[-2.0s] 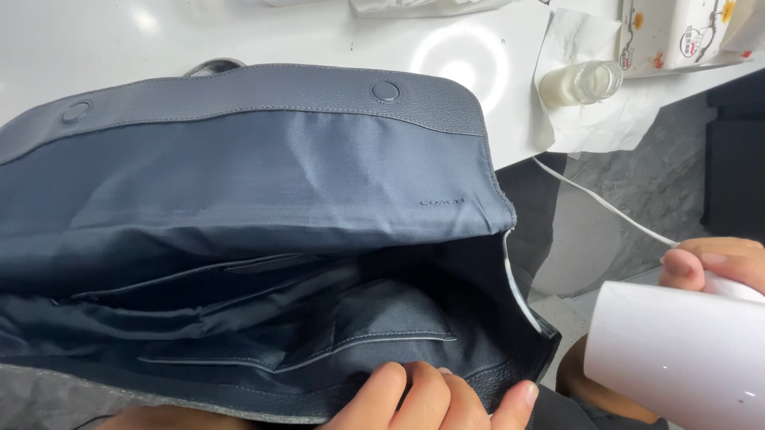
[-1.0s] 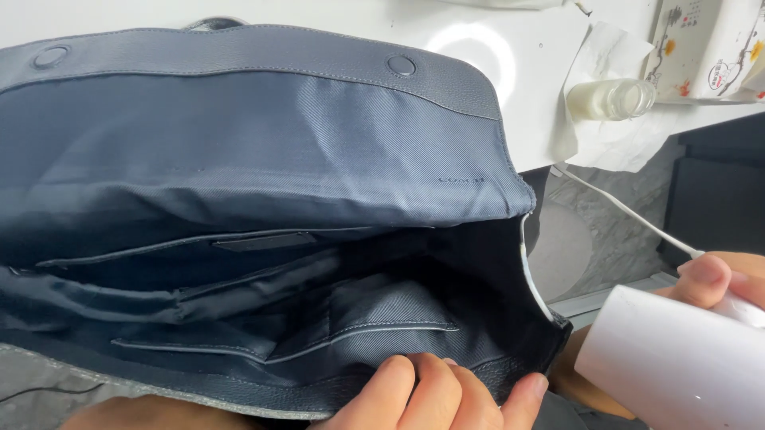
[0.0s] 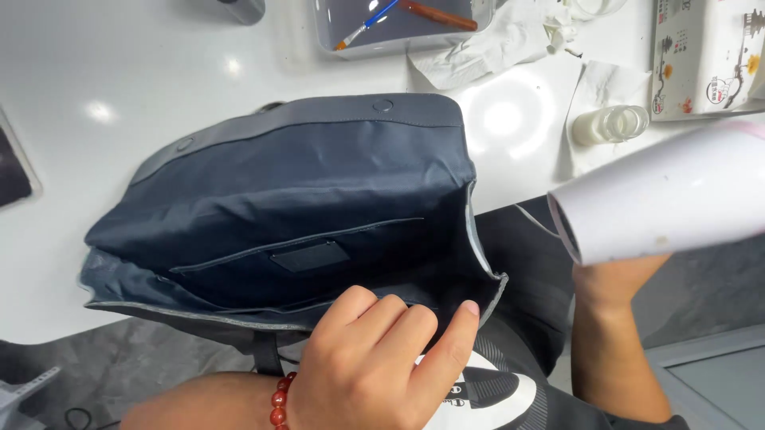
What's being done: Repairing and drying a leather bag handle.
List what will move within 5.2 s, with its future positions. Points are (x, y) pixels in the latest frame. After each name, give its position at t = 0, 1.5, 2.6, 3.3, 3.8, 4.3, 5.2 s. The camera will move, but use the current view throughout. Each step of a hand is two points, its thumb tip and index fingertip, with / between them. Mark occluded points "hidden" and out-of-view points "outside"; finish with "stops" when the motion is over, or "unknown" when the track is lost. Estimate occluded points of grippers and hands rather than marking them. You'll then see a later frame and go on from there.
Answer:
navy leather bag: (305, 227) (333, 232) (330, 232) (348, 230) (358, 226) (356, 231) (327, 249)
white and pink hair dryer: (675, 191) (582, 167) (605, 164) (612, 177) (639, 156) (583, 163) (499, 108)
left hand: (437, 340)/(460, 308) (490, 321)/(494, 301) (468, 380)/(445, 381) (451, 388)/(441, 381) (452, 380)/(450, 372) (477, 338)/(469, 335) (490, 332)/(471, 345)
right hand: (603, 196)/(611, 195) (486, 247)/(486, 226) (495, 234)/(494, 224) (522, 252)/(509, 237) (551, 226)/(566, 196) (641, 178)/(711, 98) (624, 142)/(656, 52)

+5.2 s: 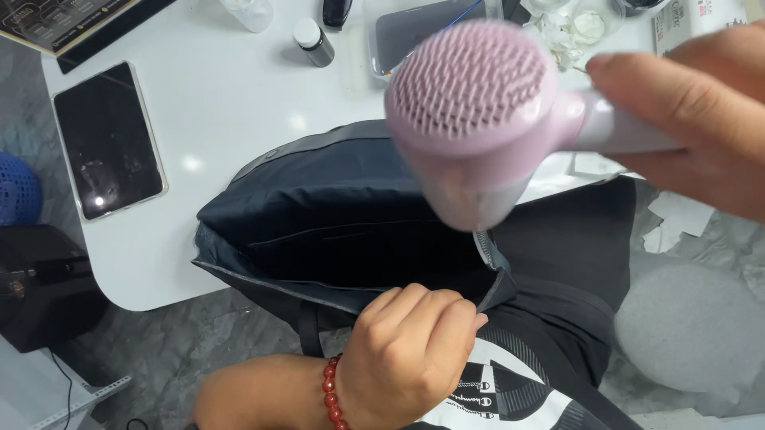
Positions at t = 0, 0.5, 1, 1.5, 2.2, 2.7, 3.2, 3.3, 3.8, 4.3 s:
white and pink hair dryer: (484, 131) (465, 156) (455, 167) (456, 159) (448, 146) (457, 128) (454, 140) (461, 112) (463, 176) (474, 198)
left hand: (477, 315)/(458, 320) (475, 317)/(455, 327) (482, 335)/(458, 338) (484, 334)/(457, 343) (479, 333)/(458, 339) (479, 330)/(459, 334) (475, 330)/(457, 335) (474, 335)/(458, 340) (474, 335)/(459, 339) (476, 331)/(463, 332)
right hand: (593, 158)/(591, 84) (591, 166)/(569, 103) (607, 180)/(547, 119) (607, 174)/(539, 110) (595, 154)/(536, 97) (598, 128)/(544, 73) (602, 138)/(541, 84) (588, 119)/(550, 60) (622, 151)/(556, 115) (618, 185)/(558, 139)

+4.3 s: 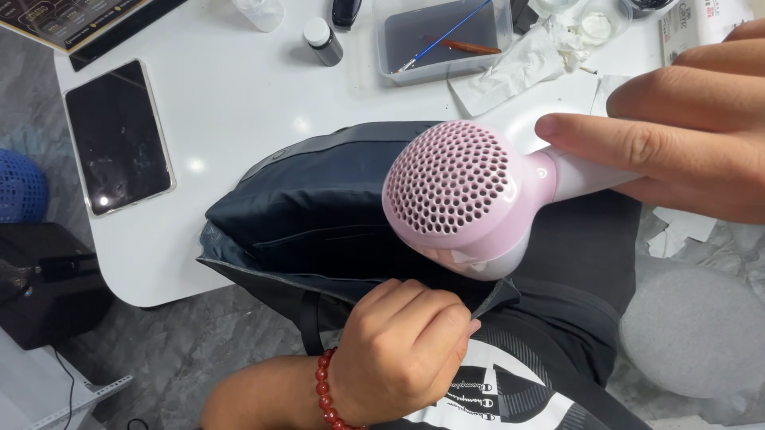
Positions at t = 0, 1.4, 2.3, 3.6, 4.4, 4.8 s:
navy leather bag: (349, 233) (346, 235) (345, 235) (333, 237) (334, 250) (349, 224)
white and pink hair dryer: (469, 197) (471, 178) (478, 148) (676, 35) (548, 90) (538, 90)
left hand: (469, 324)/(456, 324) (467, 320)/(452, 324) (469, 320)/(451, 327) (466, 322)/(466, 305) (470, 337)/(467, 317) (465, 322)/(462, 313)
right hand: (607, 187)/(549, 140) (595, 184)/(542, 128) (581, 170)/(543, 113) (726, 119)/(728, 122) (544, 131)/(542, 141) (451, 83)/(434, 11)

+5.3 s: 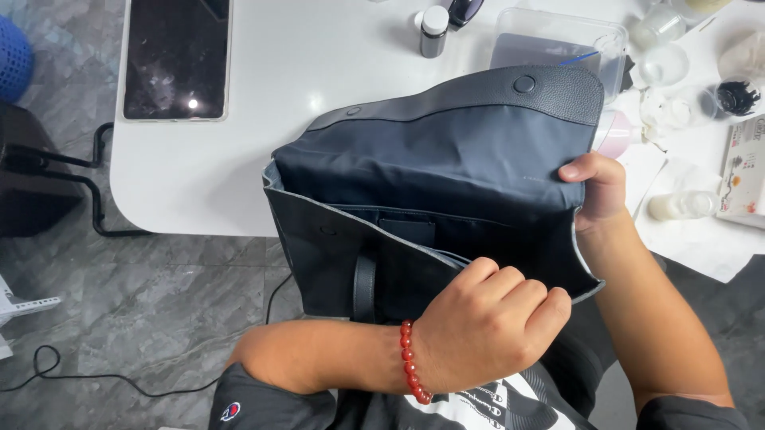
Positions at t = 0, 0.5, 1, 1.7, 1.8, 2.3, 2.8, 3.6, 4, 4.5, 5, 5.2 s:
navy leather bag: (430, 209) (425, 208) (408, 197) (387, 213) (382, 220) (403, 225) (445, 211) (461, 199) (451, 212) (473, 215) (430, 244) (467, 214)
left hand: (546, 308)/(544, 301) (282, 129)/(266, 101) (261, 162)/(265, 117) (181, 221)/(181, 175) (176, 226)/(174, 176) (143, 304)/(119, 248) (222, 229)/(203, 154) (282, 206)/(249, 120) unknown
right hand: (569, 175)/(537, 130) (559, 197)/(517, 140) (576, 155)/(543, 132) (596, 329)/(557, 240) (593, 350)/(558, 253) (619, 362)/(649, 294) (573, 323)/(584, 288) (574, 335)/(574, 304) (571, 321)/(590, 297) (580, 332)/(600, 305) (577, 342)/(598, 327) (545, 318)/(561, 300)

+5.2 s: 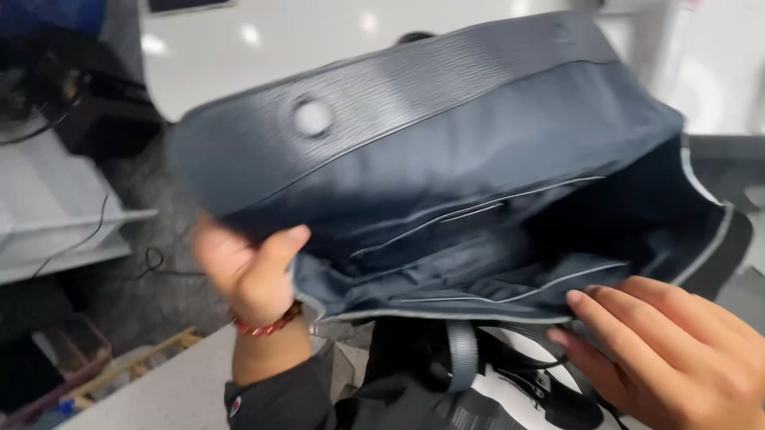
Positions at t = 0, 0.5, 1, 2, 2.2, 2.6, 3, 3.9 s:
navy leather bag: (460, 191) (438, 217) (444, 225) (478, 230) (487, 293) (427, 410) outside (296, 424)
left hand: (292, 228)/(263, 185) (336, 211)/(316, 164) (332, 212)/(319, 147) (323, 265)/(298, 216) (323, 345)/(285, 293) outside unknown
right hand: (556, 317)/(576, 299) (427, 366)/(413, 348) (449, 388)/(415, 367) outside/(563, 391) outside outside outside outside

